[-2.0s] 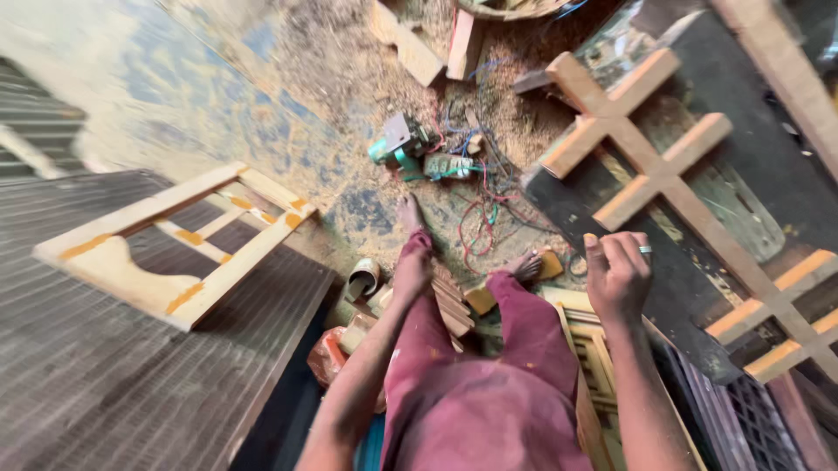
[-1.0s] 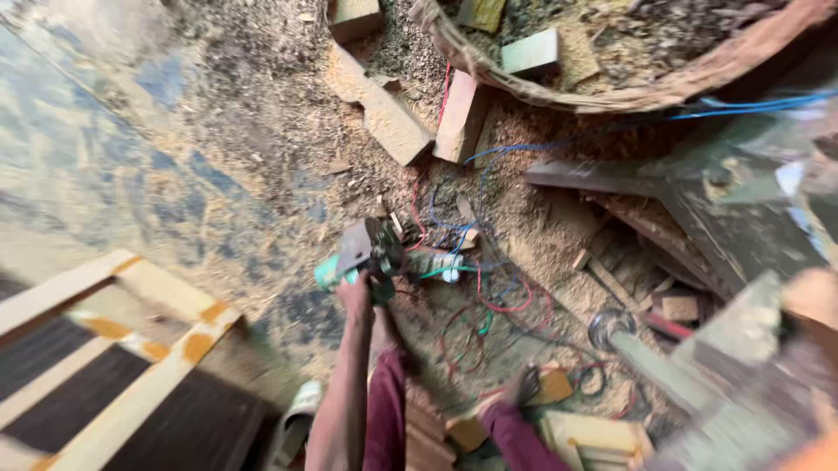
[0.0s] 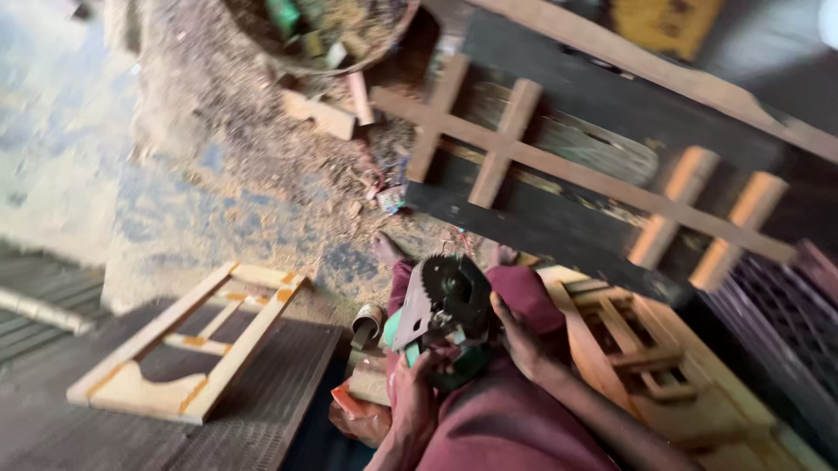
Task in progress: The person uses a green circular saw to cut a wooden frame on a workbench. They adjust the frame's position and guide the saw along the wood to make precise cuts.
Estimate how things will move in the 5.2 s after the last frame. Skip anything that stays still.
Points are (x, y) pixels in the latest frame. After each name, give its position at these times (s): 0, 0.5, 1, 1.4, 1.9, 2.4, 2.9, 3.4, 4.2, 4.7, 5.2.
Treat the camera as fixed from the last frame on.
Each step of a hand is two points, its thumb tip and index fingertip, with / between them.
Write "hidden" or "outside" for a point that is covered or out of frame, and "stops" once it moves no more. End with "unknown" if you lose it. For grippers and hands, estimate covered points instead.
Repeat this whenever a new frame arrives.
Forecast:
green circular saw: (441, 318) (601, 291) (615, 242) (589, 235) (633, 233) (607, 232) (596, 230) (663, 377) (627, 366) (645, 363) (621, 357)
left hand: (434, 357)/(436, 348) (591, 329)/(577, 319) (627, 276)/(601, 274) (611, 284)/(580, 280) (629, 282)/(604, 259) (568, 232)/(558, 226) (553, 177)/(540, 158) (629, 248)/(633, 272) (650, 238)/(623, 294) (665, 217)/(633, 264) (690, 257)/(690, 299)
right hand: (501, 304)/(476, 304) (619, 346)/(604, 316) (593, 297)/(576, 281) (568, 296)/(592, 275) (613, 308)/(618, 291) (656, 300)/(657, 295) (538, 259)/(529, 249) (625, 465)/(658, 442) (585, 442)/(612, 413) (593, 438)/(588, 402) (583, 444)/(600, 414)

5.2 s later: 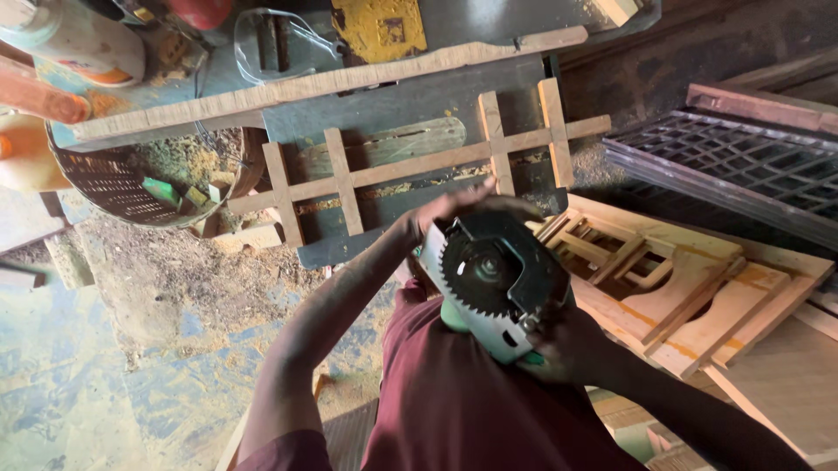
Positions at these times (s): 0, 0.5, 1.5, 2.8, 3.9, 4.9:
green circular saw: (492, 281) (494, 325) (439, 247) outside hidden hidden
red power cord with green tape: hidden hidden hidden (459, 153) (466, 209) (530, 225)
left hand: (483, 181)/(518, 209) (494, 217)/(523, 269) (417, 145)/(461, 185) (460, 192)/(465, 194) (449, 215)/(479, 228) (550, 289)/(545, 287)
right hand: (522, 365)/(523, 334) (519, 357)/(504, 331) (500, 302)/(478, 286) outside (467, 279)/(461, 283) (575, 254)/(575, 244)

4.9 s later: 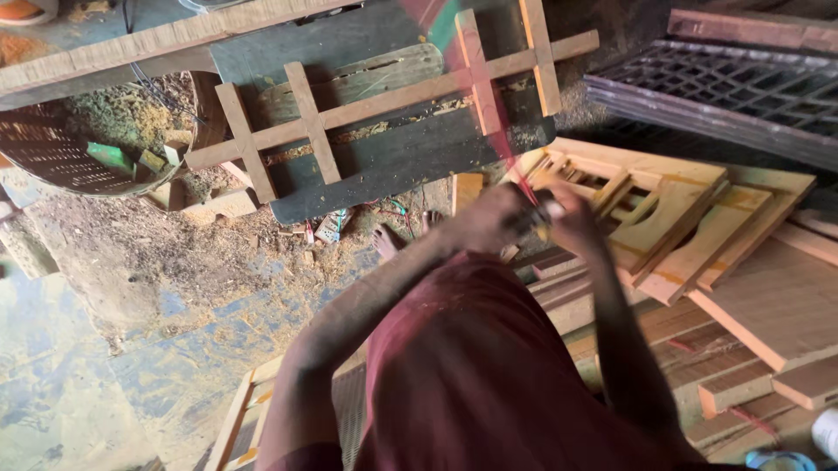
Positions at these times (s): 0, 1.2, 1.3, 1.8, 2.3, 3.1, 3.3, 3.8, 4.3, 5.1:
red power cord with green tape: (511, 164) (505, 202) (490, 198) (447, 139) (410, 175) (404, 243) (409, 243) (417, 244) (585, 192) (585, 192)
left hand: (536, 225)/(530, 225) (405, 231)/(403, 218) (381, 242)/(381, 233) (413, 298)/(414, 292) (383, 254)/(383, 253) (374, 246)/(373, 247) (372, 246)/(372, 247) (372, 244)/(372, 245) (403, 242)/(406, 248) (411, 237)/(412, 236)
right hand: (558, 191)/(556, 181) (618, 165)/(601, 168) (573, 191)/(573, 184) (438, 237)/(434, 237) (350, 243)/(351, 242) (312, 239)/(315, 237) (315, 238)/(319, 234) (325, 246)/(326, 248) (330, 276)/(321, 273) (501, 110)/(510, 109)

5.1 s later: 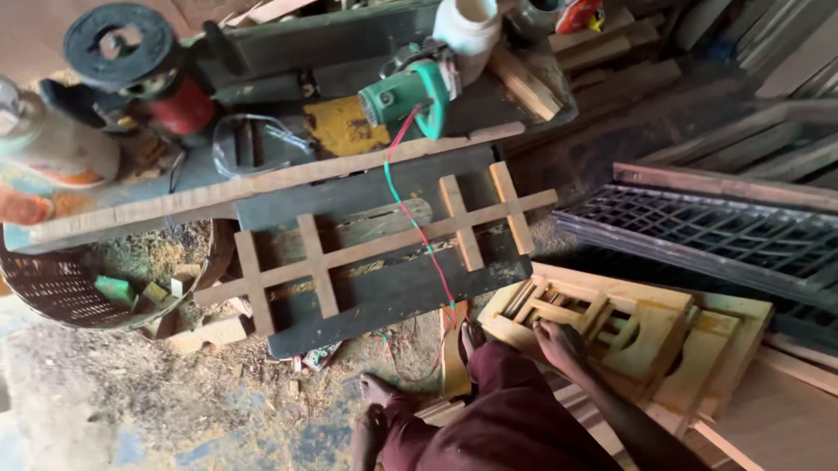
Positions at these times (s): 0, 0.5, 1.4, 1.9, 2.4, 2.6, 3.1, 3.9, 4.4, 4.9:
green circular saw: (412, 92) (412, 92) (523, 343) (593, 449) (615, 410) (635, 418) (679, 469) (680, 393) (668, 374) (670, 366)
wooden frame with four crossbars: (389, 243) (389, 243) (389, 243) (389, 243) (389, 243) (389, 243) (390, 266) (464, 286) stops
left hand: (384, 401)/(385, 400) (414, 376)/(417, 366) (501, 314)/(538, 346) (552, 407)/(566, 409) (458, 401)/(464, 400) (327, 375)/(330, 367) (372, 278)/(369, 251) (446, 295)/(454, 275) (461, 288)/(461, 256) (461, 286)/(462, 258)
right hand: (532, 319)/(539, 321) (540, 253)/(546, 268) (572, 413)/(584, 399) outside (677, 417)/(681, 441) (684, 428)/(693, 447) outside (723, 406)/(729, 405) (710, 380)/(715, 381) (712, 357)/(718, 365)

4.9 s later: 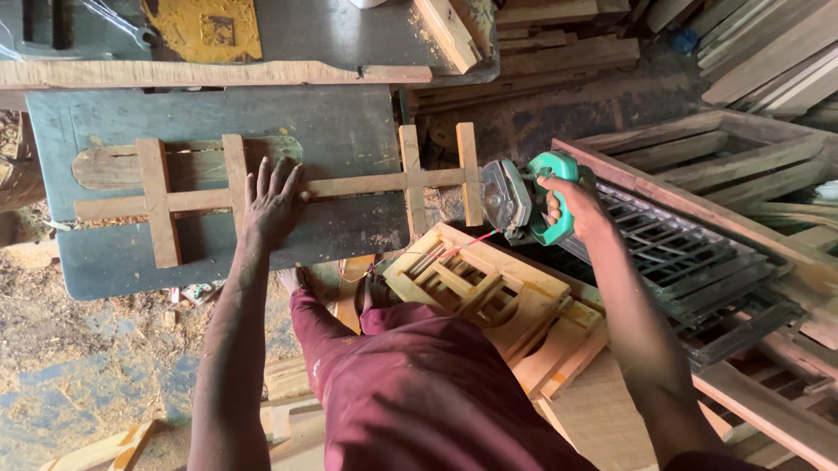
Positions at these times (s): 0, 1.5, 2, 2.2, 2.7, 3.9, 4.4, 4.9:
green circular saw: (526, 199) (525, 199) (522, 191) (517, 190) (542, 200) (595, 266) (575, 259) (579, 256)
wooden frame with four crossbars: (325, 187) (323, 189) (328, 191) (327, 191) (329, 189) (341, 175) (341, 195) (339, 198)
left hand: (307, 194)/(297, 164) (306, 198)/(296, 174) (299, 202)/(291, 179) (300, 203)/(290, 183) (305, 206)/(291, 179) (266, 162)/(269, 185) (289, 209)/(276, 180) (284, 233)/(295, 206)
right hand: (540, 181)/(547, 187) (528, 190)/(535, 193) (522, 187)/(527, 190) (519, 186)/(525, 190) (548, 189)/(550, 190) (625, 264)/(624, 260) (600, 257)/(601, 253) (603, 254)/(602, 246)

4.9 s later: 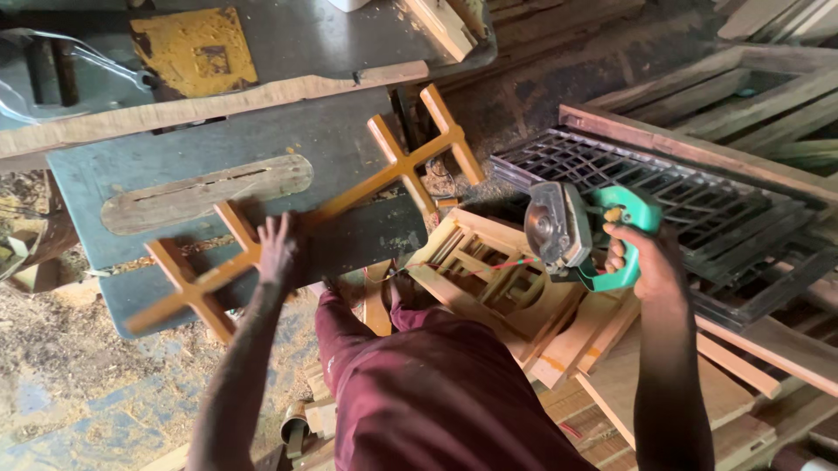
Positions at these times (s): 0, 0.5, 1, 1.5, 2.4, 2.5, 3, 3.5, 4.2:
green circular saw: (587, 233) (519, 214) (501, 206) (499, 198) (503, 192) stops
left hand: (293, 243)/(299, 216) (291, 225)/(295, 193) (295, 221)/(303, 187) (298, 223)/(305, 190) (297, 222)/(306, 191) (299, 223)/(306, 192) (294, 220)/(308, 190) (299, 224)/(306, 193) (304, 222)/(309, 192)
right hand: (611, 228)/(610, 220) (538, 206)/(543, 203) (516, 196)/(520, 195) (514, 184)/(517, 181) (514, 179)/(520, 177) (512, 179)/(518, 178) (511, 181)/(516, 181) stops

